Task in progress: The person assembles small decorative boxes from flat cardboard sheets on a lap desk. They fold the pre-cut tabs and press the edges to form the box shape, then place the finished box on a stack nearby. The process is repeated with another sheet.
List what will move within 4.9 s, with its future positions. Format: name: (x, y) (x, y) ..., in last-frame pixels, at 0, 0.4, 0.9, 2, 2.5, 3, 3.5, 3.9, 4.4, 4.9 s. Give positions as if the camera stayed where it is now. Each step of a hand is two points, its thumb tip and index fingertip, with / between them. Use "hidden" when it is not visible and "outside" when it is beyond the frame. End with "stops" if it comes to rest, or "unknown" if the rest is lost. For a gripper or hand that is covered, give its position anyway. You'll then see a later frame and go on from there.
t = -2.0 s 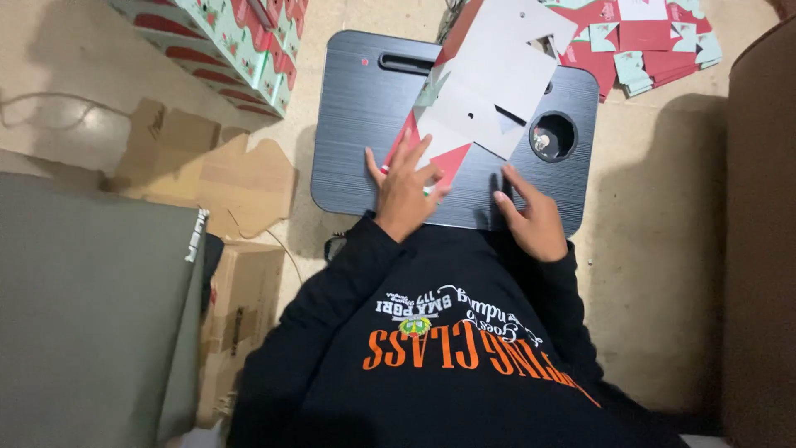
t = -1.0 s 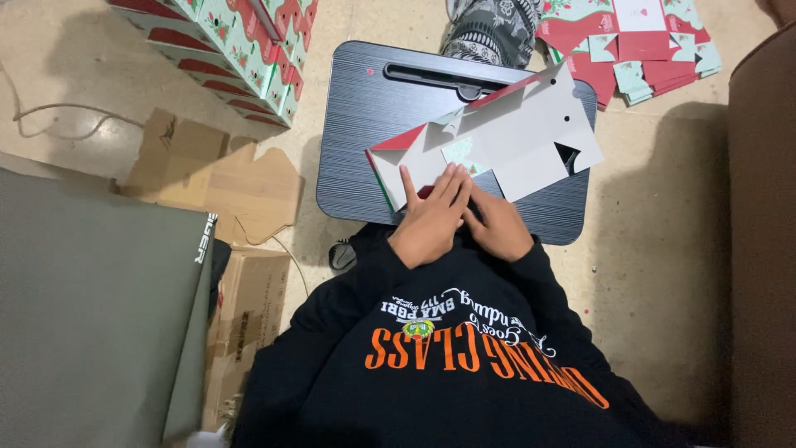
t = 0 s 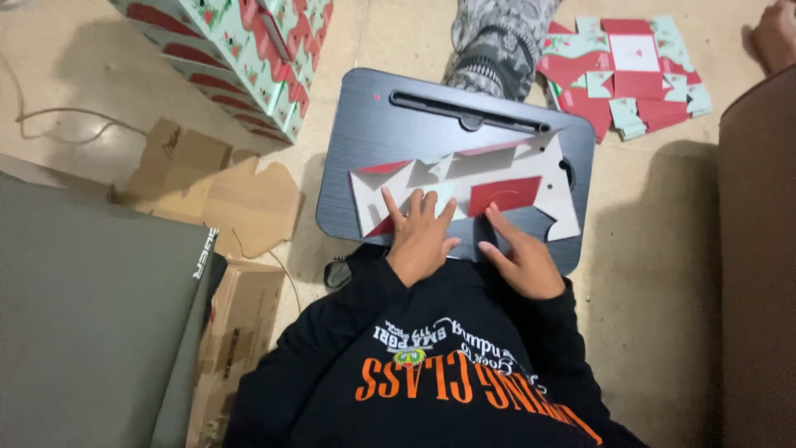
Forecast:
red and green floral cardboard box: (465, 189) (461, 186) (453, 187) (413, 189) (421, 187) (433, 196) (412, 189) (450, 176) (448, 176) (450, 170)
left hand: (457, 241)/(452, 204) (459, 251)/(464, 210) (464, 248)/(457, 211) (471, 248)/(482, 215) (467, 248)/(477, 214) (449, 216)/(439, 178) (465, 205)/(461, 169) (434, 187)/(403, 139) (451, 205)/(443, 163) (456, 210)/(456, 171)
right hand: (481, 248)/(485, 209) (475, 237)/(470, 208) (499, 224)/(514, 194) (488, 250)/(488, 218) (520, 233)/(538, 213) (524, 228)/(528, 228) (506, 215)/(497, 192) (539, 218)/(544, 199) (510, 230)/(509, 209) (504, 229)/(497, 210)

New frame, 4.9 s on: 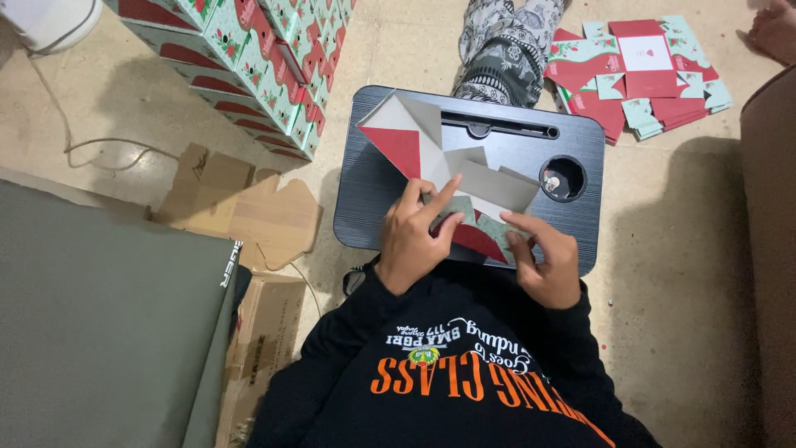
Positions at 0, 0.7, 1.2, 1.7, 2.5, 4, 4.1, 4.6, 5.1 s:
red and green floral cardboard box: (454, 177) (483, 160) (490, 170) (475, 189) (517, 180) (476, 201) (473, 203) (482, 210) (484, 201)
left hand: (462, 215)/(459, 178) (475, 222)/(488, 187) (453, 214)/(454, 180) (448, 237)/(455, 222) (453, 234)/(458, 228) (462, 250)/(472, 230) (463, 247)/(470, 223) (478, 254)/(479, 215) (474, 236)/(477, 222)
right hand: (509, 231)/(501, 213) (506, 217)/(497, 205) (536, 213)/(540, 201) (473, 249)/(473, 232) (508, 222)/(524, 223) (488, 234)/(491, 226) (489, 237)/(501, 236) (499, 235)/(507, 239) (503, 230)/(510, 232)

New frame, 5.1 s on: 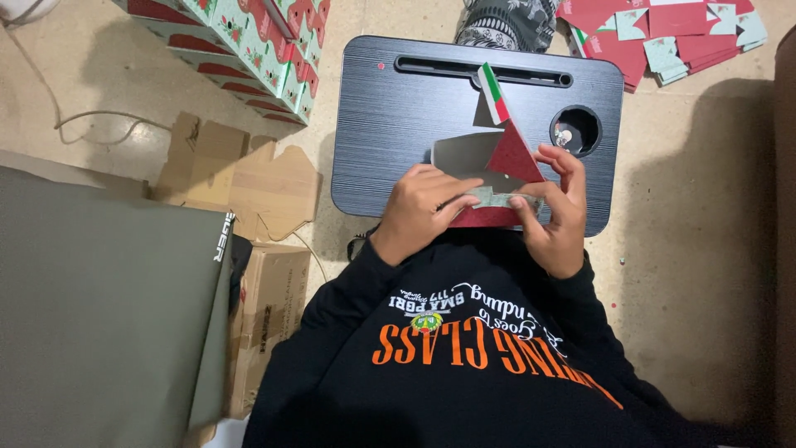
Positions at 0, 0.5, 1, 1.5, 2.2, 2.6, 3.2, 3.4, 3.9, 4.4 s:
red and green floral cardboard box: (489, 162) (484, 123) (492, 148) (478, 116) (481, 114) stops
left hand: (478, 200)/(482, 185) (483, 205)/(487, 187) (468, 183)/(458, 177) (436, 96)/(447, 76) (437, 103)/(445, 82) (436, 106)/(444, 85) stops
right hand: (510, 193)/(517, 194) (526, 165)/(527, 164) (525, 156)/(548, 129) (518, 120)/(526, 100) (514, 120)/(529, 94) (515, 118)/(529, 94) (516, 115)/(532, 92) (519, 110)/(534, 91) (521, 121)/(531, 94) (520, 124)/(528, 94)

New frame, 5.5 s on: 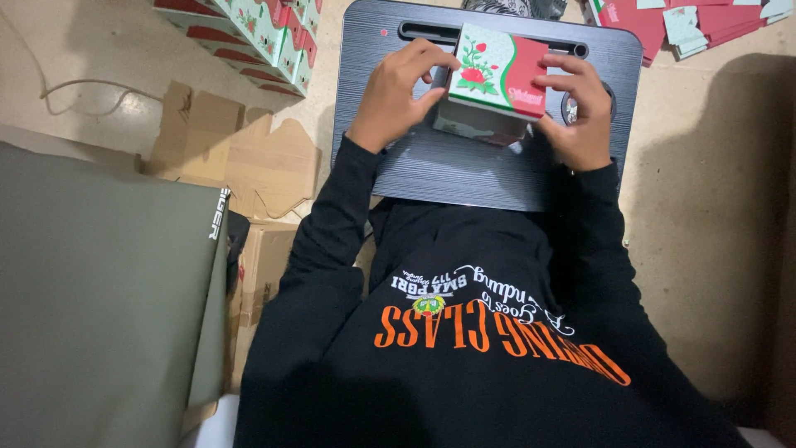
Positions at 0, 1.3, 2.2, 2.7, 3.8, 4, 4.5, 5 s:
red and green floral cardboard box: (494, 85) (504, 113) stops
left hand: (447, 93)/(455, 70) (459, 153)/(466, 138) (462, 151)/(463, 148) (461, 154)/(464, 128) (462, 155)/(464, 137) stops
right hand: (526, 106)/(540, 75) (508, 172)/(521, 152) (513, 163)/(520, 154) (519, 161)/(524, 150) stops

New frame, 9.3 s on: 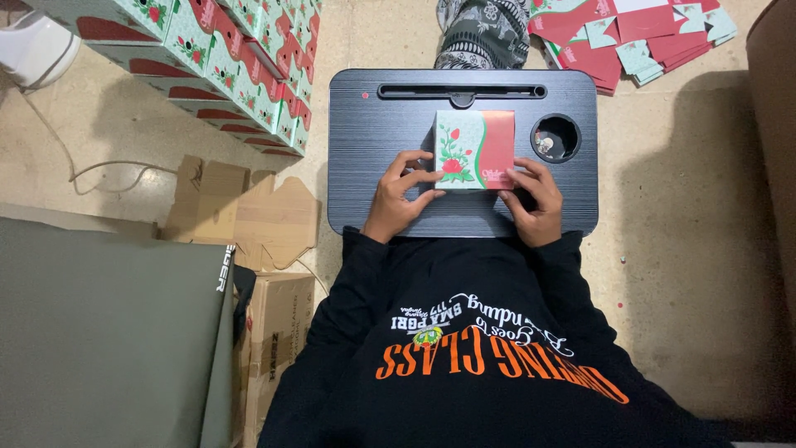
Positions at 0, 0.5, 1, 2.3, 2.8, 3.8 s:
red and green floral cardboard box: (475, 151) (475, 149) (476, 128) outside outside outside
left hand: (442, 192)/(444, 175) (443, 192)/(444, 174) (446, 175)/(446, 158) outside outside outside
right hand: (501, 190)/(508, 168) (501, 189)/(517, 156) (512, 173)/(522, 133) outside (428, 37)/(434, 59) (464, 58)/(443, 55)

